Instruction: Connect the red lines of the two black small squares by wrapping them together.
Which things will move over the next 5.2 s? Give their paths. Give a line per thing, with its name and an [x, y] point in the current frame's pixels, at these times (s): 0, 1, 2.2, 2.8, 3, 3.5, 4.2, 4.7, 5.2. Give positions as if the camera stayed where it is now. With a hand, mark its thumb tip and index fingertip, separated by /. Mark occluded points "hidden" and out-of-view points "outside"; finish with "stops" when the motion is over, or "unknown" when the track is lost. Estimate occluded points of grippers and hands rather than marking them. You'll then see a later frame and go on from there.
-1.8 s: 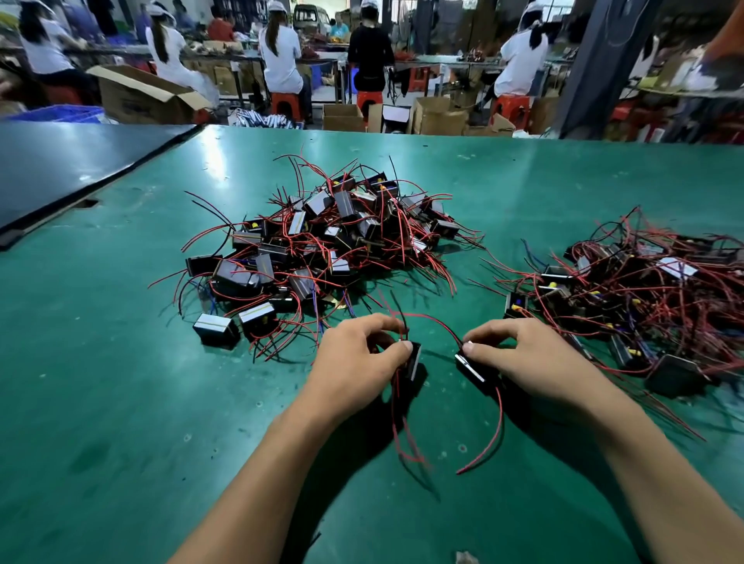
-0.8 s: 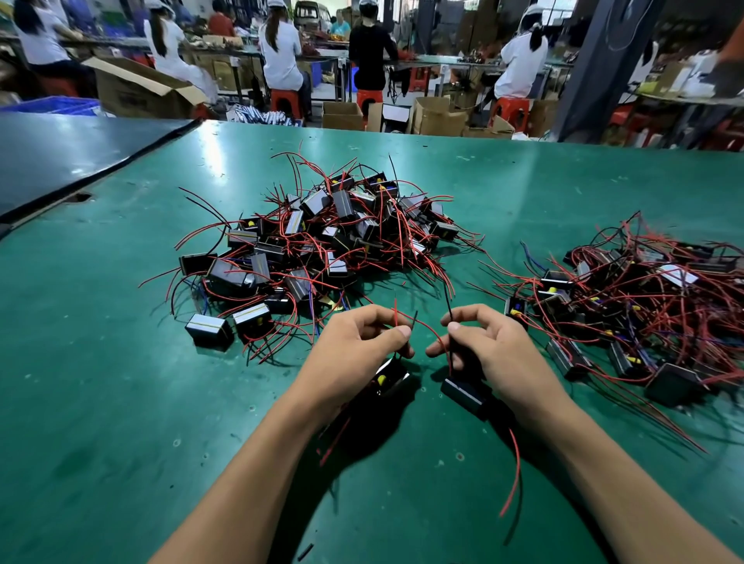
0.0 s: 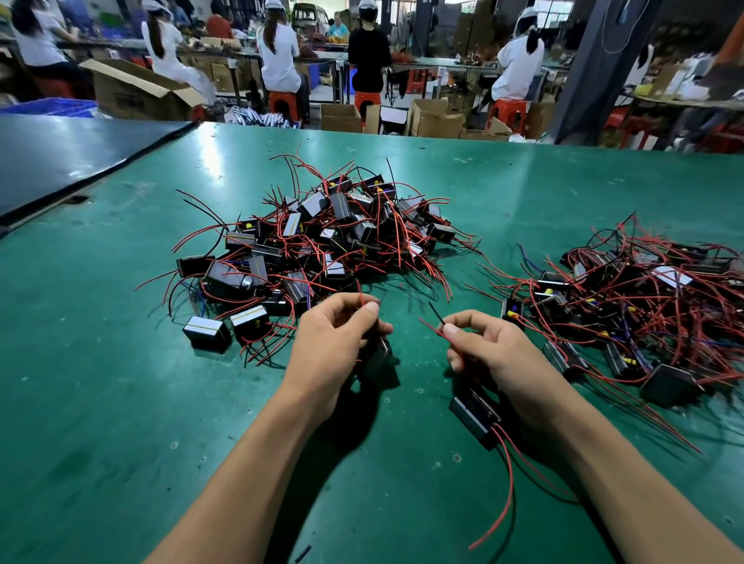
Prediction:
black small square with red wires: [373, 354] [394, 376] [388, 374] [390, 373] [391, 377] hidden hidden hidden hidden
black small square with red wires: [475, 416] [475, 433] [470, 437] [472, 438] [472, 439] [474, 441] [476, 441] [480, 445] [480, 447]
left hand: [374, 305]/[380, 305] [413, 318]/[419, 316] [408, 318]/[407, 314] [413, 322]/[416, 318] [419, 321]/[418, 321] [420, 322]/[417, 328] [427, 324]/[426, 320] [424, 328]/[424, 325] [423, 329]/[424, 326]
right hand: [442, 328]/[438, 332] [429, 328]/[431, 346] [423, 332]/[426, 348] [426, 333]/[429, 350] [425, 335]/[429, 351] [427, 321]/[429, 321] [426, 310]/[432, 332] [427, 329]/[423, 317] [429, 325]/[434, 332]

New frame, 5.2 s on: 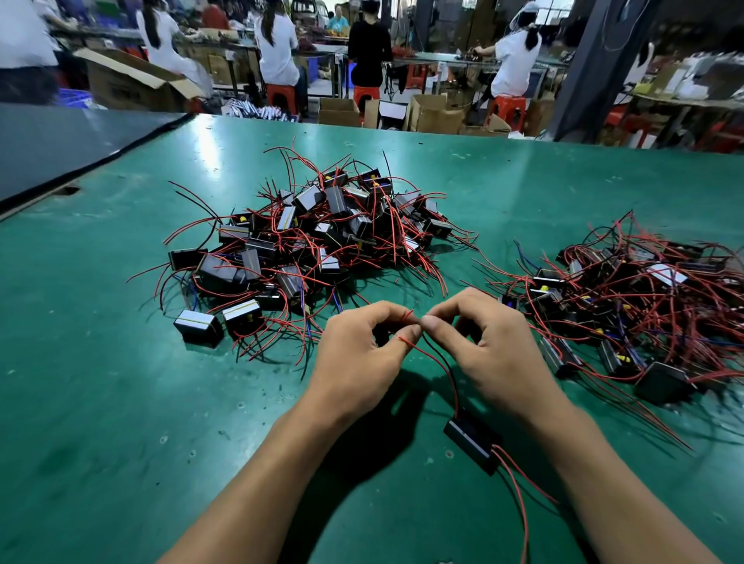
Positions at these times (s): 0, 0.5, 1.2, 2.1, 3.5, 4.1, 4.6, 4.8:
left hand: [418, 325]/[419, 322] [417, 325]/[418, 323] [425, 336]/[426, 335] [411, 335]/[417, 327] [414, 322]/[423, 314] [420, 323]/[421, 321] [429, 332]/[426, 331] [427, 332]/[424, 331]
right hand: [424, 321]/[428, 328] [428, 328]/[424, 319] [429, 336]/[432, 343] [434, 340]/[437, 342] [431, 325]/[432, 330] [422, 321]/[427, 314] [429, 317]/[437, 336] [427, 325]/[429, 324]

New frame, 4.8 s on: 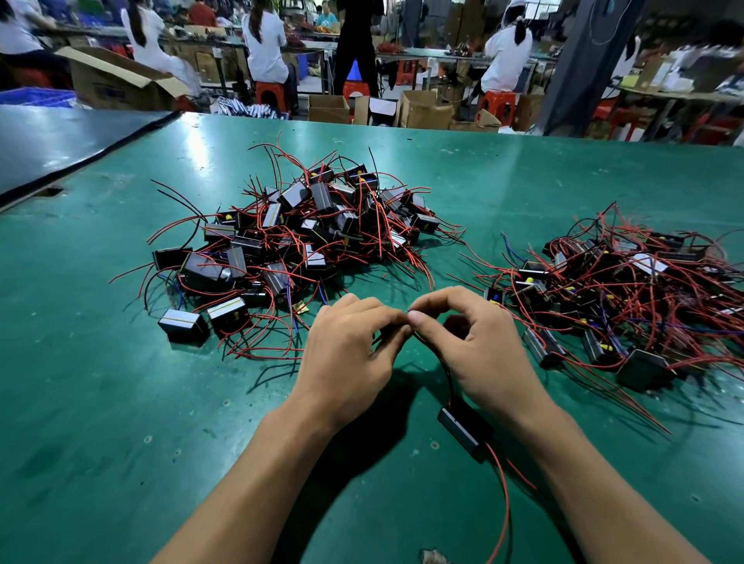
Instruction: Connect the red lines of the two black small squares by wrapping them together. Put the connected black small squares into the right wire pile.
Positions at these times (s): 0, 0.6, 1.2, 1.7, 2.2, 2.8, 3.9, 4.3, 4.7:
black small square with red wires: hidden hidden hidden hidden [491, 350] hidden [509, 343] stops
black small square with red wires: [465, 431] [470, 435] [467, 440] [467, 439] [505, 310] hidden [476, 302] stops
black small square with red and blue wires: hidden hidden hidden hidden hidden hidden hidden [333, 241] [365, 247]
left hand: [410, 325]/[408, 324] [409, 332]/[408, 333] [411, 333]/[409, 332] [410, 330]/[410, 313] [396, 332]/[403, 328] [398, 337]/[404, 335] [315, 307]/[322, 297] [320, 292]/[330, 294] [340, 296]/[348, 303]
right hand: [410, 318]/[412, 317] [411, 327]/[419, 337] [415, 339]/[413, 328] [430, 316]/[432, 322] [569, 270]/[565, 272] [441, 317]/[440, 295] [304, 273]/[309, 226] [329, 252]/[334, 226] [381, 239]/[369, 236]

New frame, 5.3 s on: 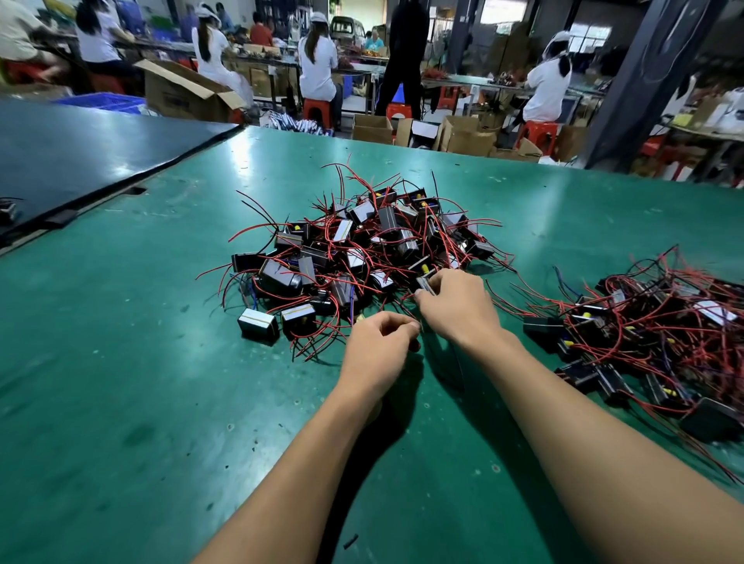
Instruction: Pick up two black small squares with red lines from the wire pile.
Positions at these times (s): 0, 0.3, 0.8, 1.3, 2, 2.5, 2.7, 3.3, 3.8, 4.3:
black small square with red and blue wires: [427, 286] [429, 303] [422, 326] [424, 336] [423, 334] [433, 342] [442, 354] [437, 367] [428, 373] [427, 374]
black small square with red wires and yellow dot: hidden hidden hidden hidden hidden [484, 261] [483, 341] [465, 374] stops
left hand: [414, 323]/[421, 328] [404, 312]/[411, 322] [424, 324]/[423, 326] [427, 337]/[424, 325] [427, 333]/[423, 324] [436, 340]/[435, 330] [444, 345]/[437, 345] [437, 357]/[439, 345] [444, 346]/[439, 348] [441, 343]/[438, 344]
right hand: [421, 290]/[427, 303] [422, 297]/[422, 307] [433, 307]/[434, 314] [409, 278]/[438, 267] [419, 277]/[426, 257] [474, 274]/[488, 254] [476, 362]/[490, 340] [489, 355]/[490, 339] [488, 351]/[489, 351] [467, 351]/[474, 358]

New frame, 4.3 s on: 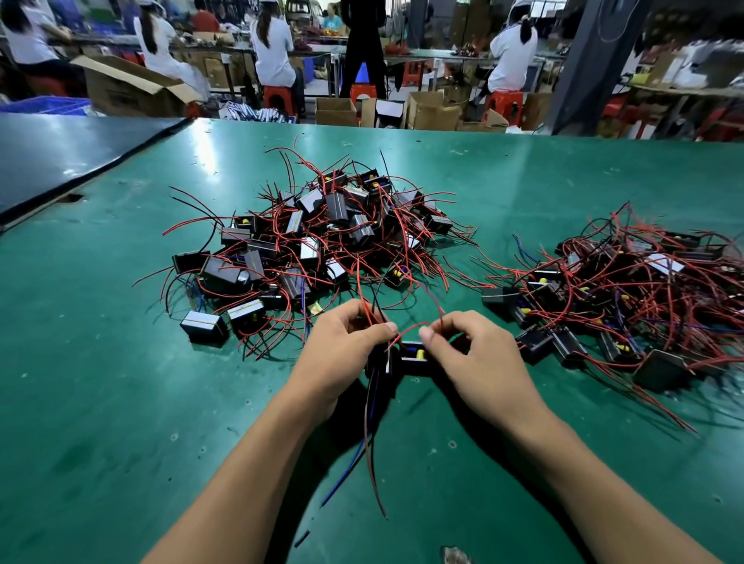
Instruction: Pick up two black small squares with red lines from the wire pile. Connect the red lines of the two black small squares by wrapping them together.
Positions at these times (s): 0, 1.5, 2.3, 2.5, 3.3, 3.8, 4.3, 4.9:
black small square with red and blue wires: [381, 359] [389, 377] [375, 376] [373, 384] [354, 394] [347, 407] [351, 405] [355, 406]
black small square with red wires and yellow dot: [416, 357] [434, 367] [478, 381] [483, 393] [462, 399] [460, 399] stops
left hand: [393, 326]/[390, 328] [409, 334]/[405, 335] [391, 332]/[402, 316] [396, 332]/[406, 317] [388, 306]/[404, 307] [403, 311]/[415, 309] [400, 307]/[415, 310] [415, 314]/[412, 313]
right hand: [420, 331]/[428, 337] [409, 355]/[406, 315] [449, 354]/[447, 350] [451, 334]/[445, 335] [422, 343]/[414, 346] [424, 331]/[412, 340] [425, 330]/[413, 339] [420, 334]/[411, 347]

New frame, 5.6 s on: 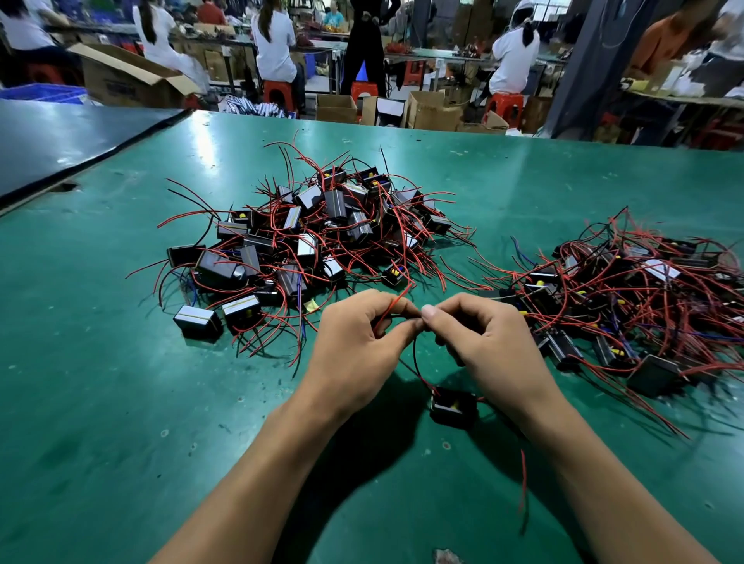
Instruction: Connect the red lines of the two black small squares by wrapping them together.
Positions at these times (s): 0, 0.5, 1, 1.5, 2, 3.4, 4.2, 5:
left hand: [423, 317]/[417, 315] [419, 318]/[417, 320] [416, 318]/[415, 323] [415, 319]/[414, 320] [411, 319]/[410, 324] [391, 298]/[397, 286] [400, 317]/[421, 314] [413, 331]/[420, 326]
right hand: [424, 309]/[427, 332] [427, 313]/[430, 325] [426, 320]/[425, 318] [425, 324]/[425, 324] [424, 320]/[426, 325] [417, 350]/[409, 338] [423, 335]/[420, 327] [419, 339]/[427, 338]

